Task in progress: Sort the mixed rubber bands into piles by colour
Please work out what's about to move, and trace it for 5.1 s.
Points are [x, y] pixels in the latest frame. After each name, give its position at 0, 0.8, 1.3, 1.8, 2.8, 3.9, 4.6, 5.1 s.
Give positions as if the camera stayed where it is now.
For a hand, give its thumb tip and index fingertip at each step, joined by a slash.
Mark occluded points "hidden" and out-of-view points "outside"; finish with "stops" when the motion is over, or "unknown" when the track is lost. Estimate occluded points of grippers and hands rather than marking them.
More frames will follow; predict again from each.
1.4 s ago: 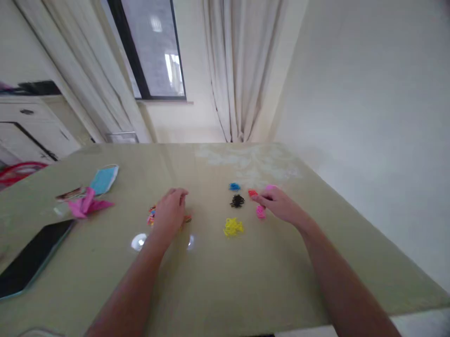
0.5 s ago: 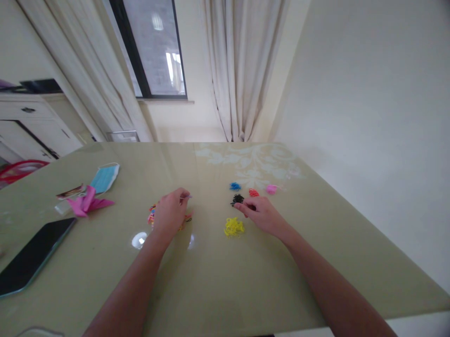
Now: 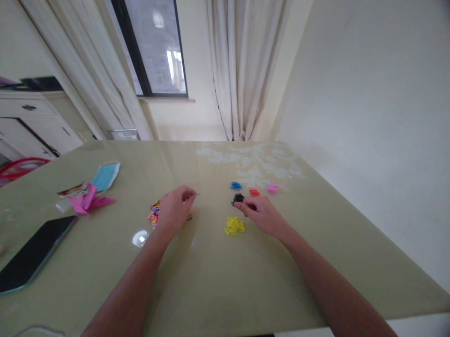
blue rubber band: [196, 195] [248, 198] [247, 188] [240, 184] hidden hidden hidden hidden
pink rubber band: hidden hidden hidden [207, 199] [250, 195] [265, 213] hidden hidden
pink rubber band: hidden hidden hidden hidden hidden hidden [227, 208] [248, 200]
left hand: [196, 196]/[196, 197] [203, 203]/[205, 201] [188, 205]/[189, 207] [205, 198]/[205, 201] [195, 203]/[194, 202] [191, 194]/[194, 194] [225, 208]/[224, 207] [202, 203]/[205, 204]
right hand: [235, 203]/[248, 217] [252, 199]/[249, 201] [250, 188]/[248, 189] [241, 181]/[239, 184] [253, 192]/[247, 197] [263, 217]/[268, 219] [227, 218]/[227, 209] [252, 195]/[247, 203]

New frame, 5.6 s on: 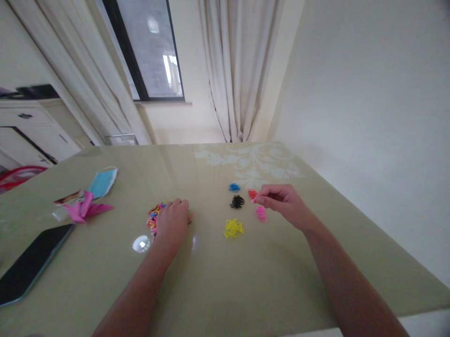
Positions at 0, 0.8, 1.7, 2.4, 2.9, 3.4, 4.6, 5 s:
pink rubber band: [253, 201] [266, 215] hidden hidden hidden hidden hidden hidden
pink rubber band: hidden hidden [226, 214] [243, 201] [260, 192] [267, 216] hidden hidden
black rubber band: hidden hidden hidden hidden hidden hidden [228, 214] [248, 204]
left hand: [184, 213]/[186, 213] [184, 207]/[189, 203] [225, 214]/[225, 211] [212, 207]/[213, 204] [190, 207]/[192, 212] [198, 202]/[200, 206] [228, 217]/[229, 215] [191, 207]/[190, 205]
right hand: [256, 200]/[256, 205] [261, 212]/[273, 220] [229, 214]/[226, 212] [246, 199]/[244, 201] [261, 189]/[258, 192] [263, 214]/[274, 220] [230, 213]/[230, 214] [249, 201]/[249, 206]

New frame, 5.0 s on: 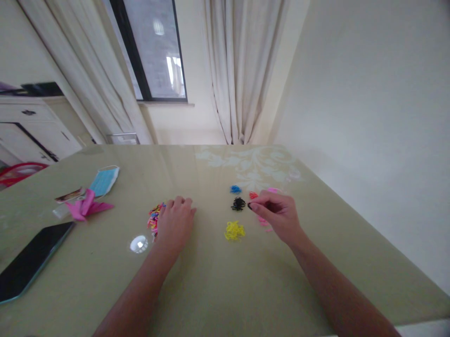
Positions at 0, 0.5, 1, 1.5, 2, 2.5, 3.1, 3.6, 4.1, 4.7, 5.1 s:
black rubber band: [250, 206] [247, 199] [237, 203] hidden hidden hidden hidden hidden hidden hidden hidden
black rubber band: hidden hidden hidden [196, 202] [226, 212] [250, 191] [241, 202] hidden hidden hidden hidden
left hand: [192, 208]/[191, 206] [186, 210]/[188, 215] [190, 205]/[193, 208] [194, 198]/[199, 198] [226, 213]/[224, 210] [186, 212]/[188, 214] [189, 205]/[190, 210] [188, 203]/[191, 204] [191, 200]/[193, 203] [193, 201]/[194, 203] [202, 200]/[200, 201]
right hand: [250, 204]/[250, 208] [248, 200]/[249, 203] [240, 203]/[240, 206] [237, 205]/[236, 206] [229, 215]/[225, 214] [256, 194]/[252, 192] [243, 201]/[241, 204] stops

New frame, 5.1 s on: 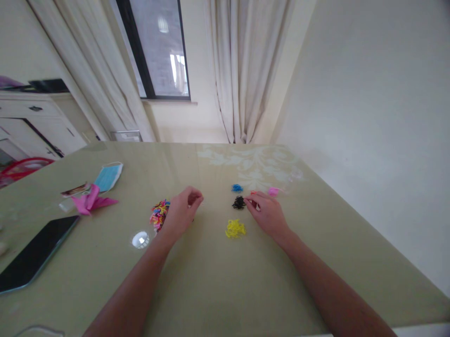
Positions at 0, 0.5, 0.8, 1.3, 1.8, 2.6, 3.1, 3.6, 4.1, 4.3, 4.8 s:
yellow rubber band: hidden [215, 200] [231, 219] hidden hidden hidden hidden hidden hidden hidden hidden
blue rubber band: hidden hidden hidden hidden [213, 198] [230, 207] [242, 187] [238, 185] hidden hidden hidden
pink rubber band: hidden hidden hidden hidden hidden hidden hidden hidden [226, 210] [229, 211] [257, 190]
left hand: [204, 197]/[201, 198] [214, 203]/[209, 200] [229, 215]/[230, 217] [198, 204]/[200, 203] [211, 197]/[211, 199] [228, 209]/[227, 208] [206, 205]/[210, 201] [204, 204]/[207, 206] [225, 206]/[224, 205] [228, 207]/[225, 207] [215, 204]/[216, 205]
right hand: [246, 200]/[244, 203] [247, 200]/[244, 202] [245, 199]/[246, 205] [245, 199]/[247, 207] [246, 198]/[246, 205] [235, 210]/[233, 203] [244, 188]/[242, 188] [241, 184]/[239, 182] [239, 203]/[233, 204] [231, 217]/[234, 207] [258, 189]/[258, 191]

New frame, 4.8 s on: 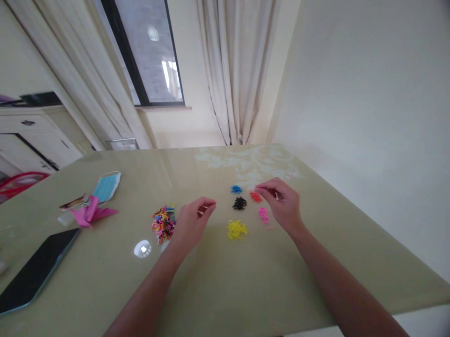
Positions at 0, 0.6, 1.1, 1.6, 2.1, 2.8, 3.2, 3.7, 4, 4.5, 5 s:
pink rubber band: [255, 190] [267, 217] [266, 219] hidden hidden hidden hidden hidden hidden hidden hidden
pink rubber band: hidden hidden [204, 198] [230, 215] [257, 196] [267, 217] hidden hidden hidden hidden hidden
pink rubber band: hidden hidden hidden hidden hidden hidden [220, 206] [234, 216] [247, 202] [257, 203] [270, 218]
left hand: [215, 207]/[216, 208] [187, 208]/[188, 213] [204, 196]/[204, 193] [228, 212]/[228, 213] [210, 206]/[212, 206] [195, 205]/[198, 207] [221, 209]/[220, 206] [232, 218]/[230, 216] [195, 209]/[196, 208] [185, 213]/[189, 217] [189, 210]/[193, 211]
right hand: [257, 189]/[256, 190] [268, 215]/[270, 217] [265, 217]/[268, 219] [234, 218]/[233, 214] [260, 195]/[259, 197] [267, 216]/[269, 221] [266, 217]/[270, 219] [238, 215]/[236, 216] [250, 205]/[245, 204] [257, 205]/[257, 202] [272, 217]/[272, 222]

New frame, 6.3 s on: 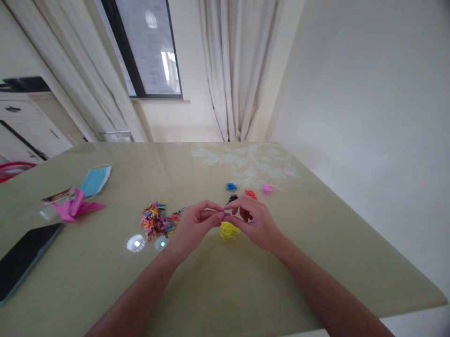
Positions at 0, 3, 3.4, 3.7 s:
blue rubber band: [224, 212] [241, 192] [240, 191] [233, 182]
left hand: [227, 214]/[224, 212] [205, 208]/[211, 202] [193, 209]/[191, 204] [187, 206]/[191, 208]
right hand: [223, 217]/[223, 210] [243, 194]/[242, 192] [244, 192]/[243, 191] [234, 180]/[234, 182]

